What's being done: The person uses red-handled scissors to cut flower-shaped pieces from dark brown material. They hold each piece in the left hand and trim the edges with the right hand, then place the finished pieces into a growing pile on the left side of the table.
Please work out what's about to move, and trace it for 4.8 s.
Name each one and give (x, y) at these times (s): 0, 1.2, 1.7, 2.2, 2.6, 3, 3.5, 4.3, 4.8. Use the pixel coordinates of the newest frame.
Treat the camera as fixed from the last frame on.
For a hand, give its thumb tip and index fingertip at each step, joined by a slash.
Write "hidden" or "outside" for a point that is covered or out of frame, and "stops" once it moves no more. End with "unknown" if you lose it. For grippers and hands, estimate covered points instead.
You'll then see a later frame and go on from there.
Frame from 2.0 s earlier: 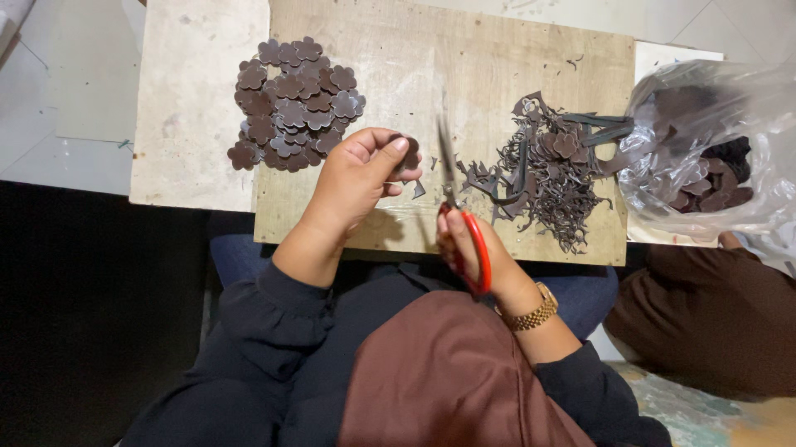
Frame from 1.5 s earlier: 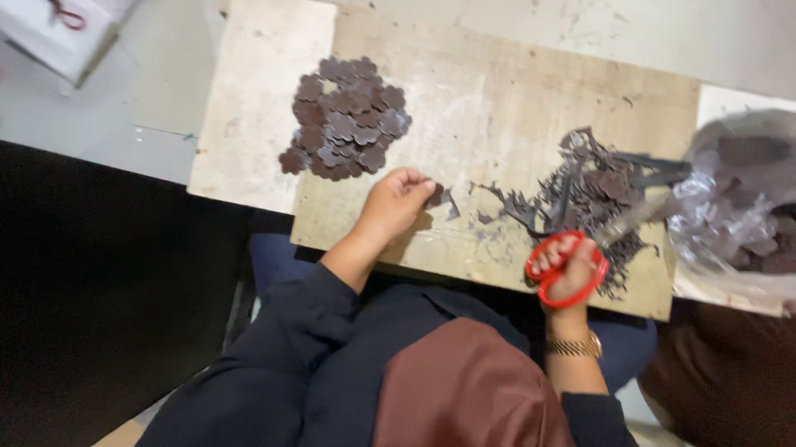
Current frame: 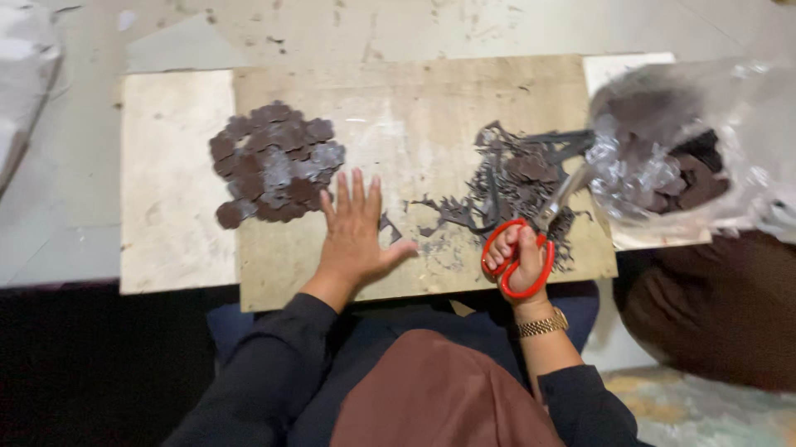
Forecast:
red-handled scissors: (541, 226) (617, 222) (614, 221) (614, 219) (615, 218) (612, 216) (503, 204) (477, 250) (467, 250)
dark brown flower piece: (529, 168) (529, 168) (516, 190) (512, 183) (513, 181) (479, 192) (444, 179) (458, 197) (449, 191)
left hand: (413, 246)/(370, 180) (538, 178)/(524, 155) (520, 205)/(521, 168) (512, 205)/(511, 186) (502, 207)/(505, 201) (468, 201)/(470, 200) (422, 187)/(421, 167) (451, 208)/(440, 172) (446, 203)/(430, 173)
right hand: (529, 227)/(512, 240) (597, 209)/(583, 222) (592, 209)/(582, 219) (593, 205)/(582, 216) (595, 204)/(585, 213) (594, 205)/(583, 213) (478, 226)/(493, 216) (481, 280)/(444, 254) (480, 280)/(439, 253)

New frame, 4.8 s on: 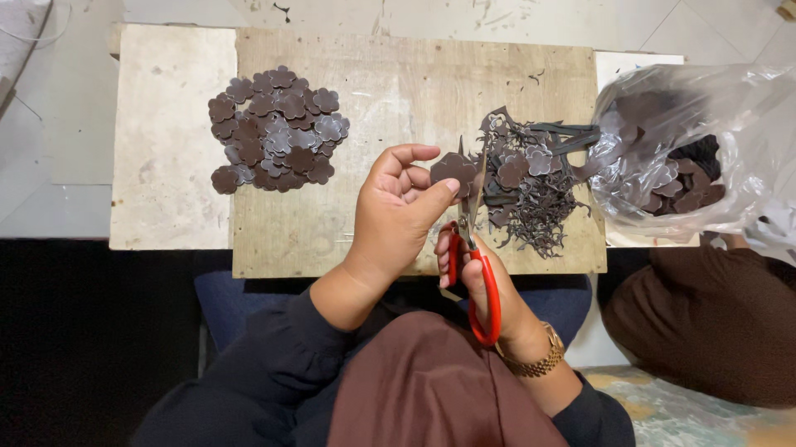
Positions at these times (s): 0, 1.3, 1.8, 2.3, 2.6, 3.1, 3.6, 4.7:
red-handled scissors: (466, 235) (465, 237) (465, 237) (467, 237) (465, 237) (462, 235) (460, 239) (455, 246)
dark brown flower piece: (454, 174) (441, 181) (442, 183) (441, 183) (439, 185) (436, 183) (438, 189) (431, 188)
left hand: (450, 185)/(436, 153) (448, 193)/(432, 152) (447, 194)/(434, 155) (448, 193)/(435, 156) (445, 195)/(434, 161) (440, 192)/(430, 155) (442, 197)/(431, 158) (433, 198)/(415, 153)
right hand: (478, 265)/(437, 236) (477, 265)/(439, 257) (479, 266)/(440, 261) (477, 262)/(448, 265) (472, 263)/(452, 272) (466, 261)/(451, 272) (469, 262)/(443, 265) (459, 270)/(445, 277)

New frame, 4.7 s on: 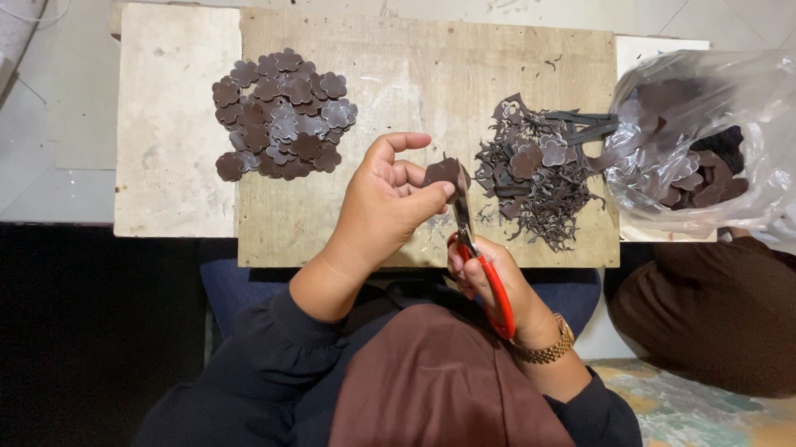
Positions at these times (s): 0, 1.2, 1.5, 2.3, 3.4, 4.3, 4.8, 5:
left hand: (445, 188)/(427, 140) (447, 190)/(433, 151) (443, 185)/(426, 147) (444, 193)/(437, 183) (441, 196)/(431, 187) stops
right hand: (471, 263)/(456, 270) (470, 267)/(441, 262) (466, 259)/(447, 267) (470, 267)/(435, 265) (470, 282)/(432, 242) (474, 276)/(437, 266) (478, 275)/(446, 271) (473, 274)/(440, 267)

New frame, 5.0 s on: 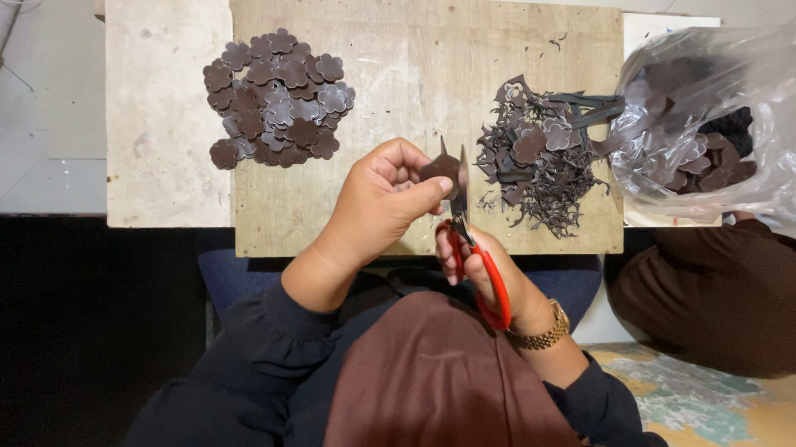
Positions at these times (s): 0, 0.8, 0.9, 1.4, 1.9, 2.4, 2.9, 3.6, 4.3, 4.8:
dark brown flower piece: (440, 174) (446, 182) (447, 182) (447, 180) (447, 182) (445, 181) (442, 186) (444, 183) (430, 176) (419, 168)
left hand: (444, 182)/(436, 175) (445, 188)/(443, 183) (445, 188)/(442, 183) (443, 183)/(444, 176) (444, 183)/(444, 179) (442, 183)/(442, 181) (443, 186)/(439, 185) (446, 182)/(440, 184) (430, 172)/(426, 176) (423, 169)/(422, 167)
right hand: (478, 260)/(443, 254) (491, 265)/(431, 232) (485, 263)/(431, 247) (488, 265)/(435, 230) (480, 260)/(433, 239) (478, 260)/(431, 245) (478, 251)/(433, 228) (464, 245)/(445, 251) (458, 243)/(448, 259) (456, 239)/(441, 257)

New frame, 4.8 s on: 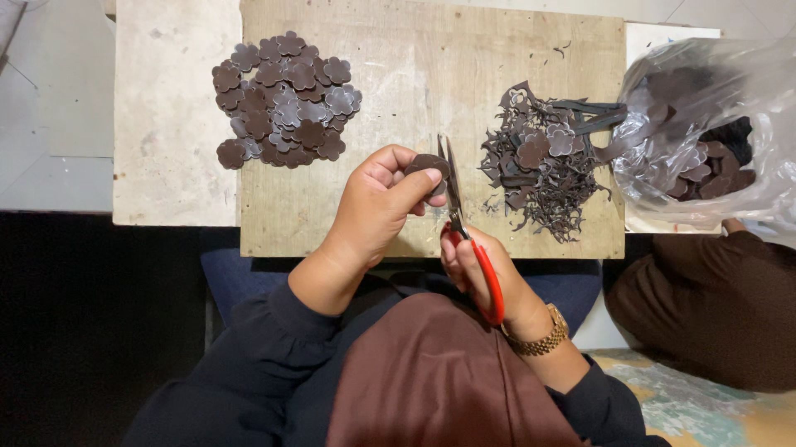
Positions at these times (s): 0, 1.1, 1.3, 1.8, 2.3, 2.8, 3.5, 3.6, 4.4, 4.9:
red-handled scissors: (456, 223) (456, 228) (454, 229) (453, 226) (447, 225) (451, 227) (456, 230) (452, 225) (452, 225) (428, 226)
dark brown flower piece: (428, 173) (425, 177) (422, 175) (421, 178) (417, 176) (421, 176) (419, 171) (413, 169) (415, 165) (390, 171)
left hand: (432, 173)/(431, 171) (431, 179)/(426, 178) (429, 178)/(423, 175) (432, 184)/(425, 183) (424, 181)/(420, 178) (431, 179)/(425, 179) (430, 182)/(421, 164) (425, 179)/(415, 162) (423, 184)/(426, 180) (399, 188)/(408, 184)
right hand: (464, 243)/(447, 260) (460, 247)/(448, 263) (454, 244)/(446, 265) (460, 248)/(445, 259) (455, 247)/(440, 260) (459, 248)/(443, 261) (463, 252)/(445, 259) (458, 253)/(442, 258) (458, 255)/(439, 261) (439, 252)/(424, 269)

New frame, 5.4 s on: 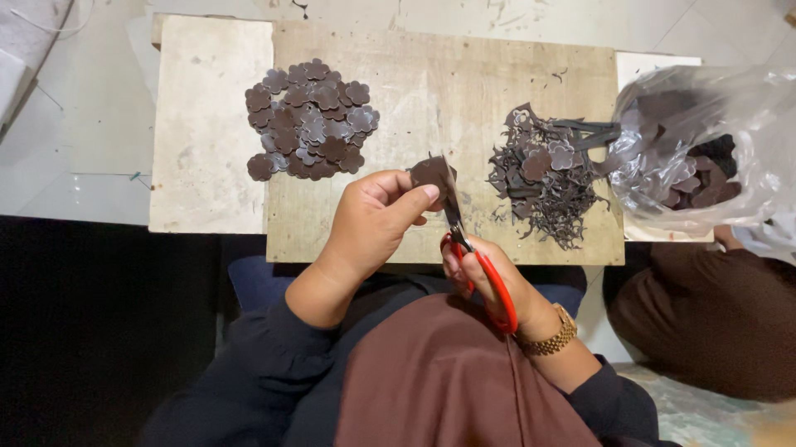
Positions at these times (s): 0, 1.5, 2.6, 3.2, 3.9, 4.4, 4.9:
red-handled scissors: (458, 236) (422, 240) (406, 238) (403, 239) (430, 244) (420, 246) (426, 255)
dark brown flower piece: (432, 178) (390, 191) (369, 177) (366, 180) (402, 196) (385, 195) (393, 207)
left hand: (430, 191)/(429, 205) (388, 203)/(395, 204) (373, 195)/(379, 201) (370, 197)/(381, 196) (404, 209)/(401, 205) (389, 208)/(385, 202) (396, 219)/(391, 214)
right hand: (468, 256)/(453, 273) (428, 266)/(416, 273) (421, 263)/(394, 271) (414, 269)/(392, 267) (449, 278)/(403, 265) (440, 283)/(391, 256) (443, 287)/(392, 251)

